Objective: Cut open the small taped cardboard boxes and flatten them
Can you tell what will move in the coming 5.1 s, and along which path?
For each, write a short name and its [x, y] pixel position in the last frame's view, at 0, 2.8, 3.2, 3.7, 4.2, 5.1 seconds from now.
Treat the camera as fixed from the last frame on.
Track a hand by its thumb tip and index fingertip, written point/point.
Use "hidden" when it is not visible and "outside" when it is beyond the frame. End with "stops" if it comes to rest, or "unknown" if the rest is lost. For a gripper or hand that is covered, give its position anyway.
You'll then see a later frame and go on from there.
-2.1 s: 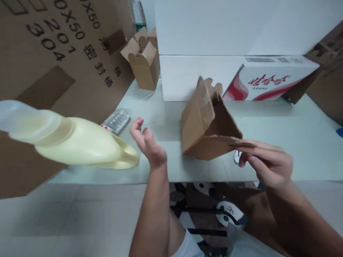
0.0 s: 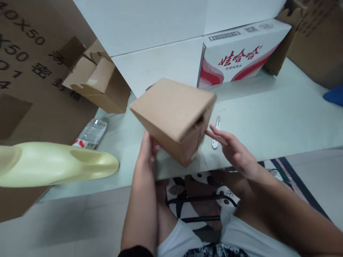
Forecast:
small brown cardboard box: [174, 120] [196, 134] [180, 129] [188, 124] [201, 126] [197, 123]
white utility knife: [217, 133] hidden [220, 121] [219, 124] stops
left hand: [153, 126]/[161, 129] [179, 136]/[181, 126] [159, 129]/[159, 122] [162, 137]/[164, 132] unknown

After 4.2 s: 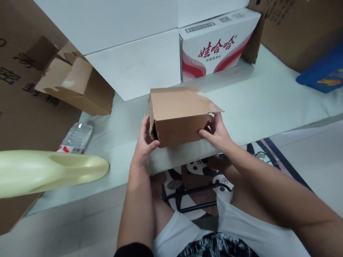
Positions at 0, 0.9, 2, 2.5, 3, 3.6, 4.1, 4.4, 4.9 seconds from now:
small brown cardboard box: [180, 116] [176, 115] [173, 134] [171, 135] [162, 141] [154, 115] outside [313, 16] [260, 35]
right hand: [199, 130]/[203, 111] [202, 126]/[196, 119] [215, 115]/[208, 112] [209, 117]/[206, 114] [195, 133]/[195, 118] [202, 123]/[200, 129] [338, 79]/[335, 97] [308, 59]/[297, 68] [231, 76]/[229, 72]

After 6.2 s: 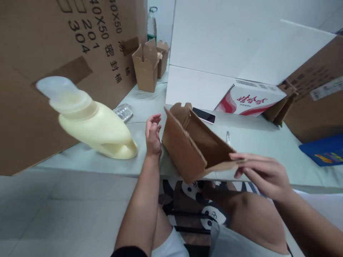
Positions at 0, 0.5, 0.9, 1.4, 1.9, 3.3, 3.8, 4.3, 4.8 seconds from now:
small brown cardboard box: [196, 144] [203, 141] [200, 143] [190, 140] [219, 139] [218, 137] [209, 137] [211, 137] [212, 138]
left hand: [155, 122]/[158, 118] [183, 123]/[183, 124] [191, 124]/[182, 115] [173, 121]/[175, 117] [202, 141]/[197, 144] [220, 140]/[217, 138] [215, 140]/[214, 137] stops
right hand: [240, 165]/[231, 170] [232, 152]/[239, 141] [235, 163]/[229, 150] [230, 152]/[218, 149] [246, 166]/[239, 150] [243, 159]/[234, 151] unknown

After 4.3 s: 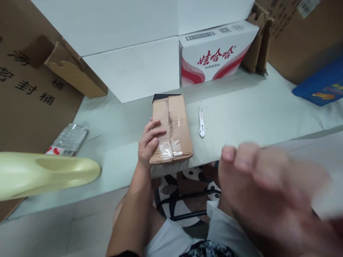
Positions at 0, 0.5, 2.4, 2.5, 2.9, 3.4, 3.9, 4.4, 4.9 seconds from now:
white utility knife: [201, 123] [201, 123] [220, 181] [238, 192] [215, 136] [208, 138] [206, 139] [198, 178] [196, 169]
left hand: [158, 139]/[164, 132] [157, 139]/[164, 133] [167, 137]/[172, 131] [166, 136]/[171, 130] [184, 153]/[173, 127] [157, 145]/[152, 124] [162, 147]/[165, 136] [167, 150]/[174, 143] [166, 149]/[173, 143]
right hand: [213, 182]/[205, 172] [205, 126]/[204, 125] [214, 178]/[208, 180] [228, 182]/[220, 180] [210, 140]/[207, 129] [204, 145]/[202, 133] [202, 147]/[200, 134] [191, 176]/[183, 164] [191, 165]/[184, 152]

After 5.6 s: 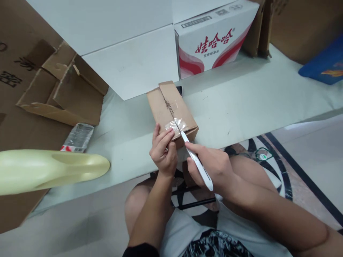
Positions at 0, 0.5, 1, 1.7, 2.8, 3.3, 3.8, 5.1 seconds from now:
small brown cardboard box: [172, 113] [179, 113] [165, 115] [170, 118] [180, 128] [169, 146] [157, 137] outside
white utility knife: [196, 160] [210, 143] [222, 129] hidden hidden hidden hidden [194, 129]
left hand: [169, 140]/[175, 133] [169, 139]/[178, 136] [145, 135]/[129, 128] [144, 136]/[146, 128] [136, 147]/[142, 152] [137, 138]/[143, 145] [115, 143]/[134, 141] [123, 135]/[140, 136]

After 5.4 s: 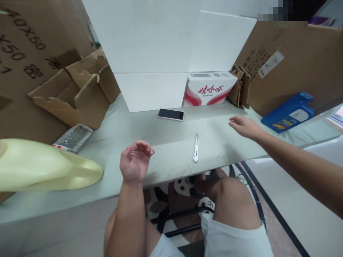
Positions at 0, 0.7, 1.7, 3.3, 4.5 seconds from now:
small brown cardboard box: [72, 100] [75, 102] [166, 148] [169, 145] [177, 134]
white utility knife: [196, 148] [196, 148] [196, 148] [196, 148] [217, 142]
left hand: [130, 145]/[144, 148] [76, 163]/[96, 177] [124, 148]/[128, 141] [160, 148]/[156, 141] [179, 142]/[177, 135]
right hand: [229, 124]/[229, 123] [69, 124]/[69, 122] [186, 154]/[189, 153] [194, 156]/[187, 152] [217, 154]/[218, 148]

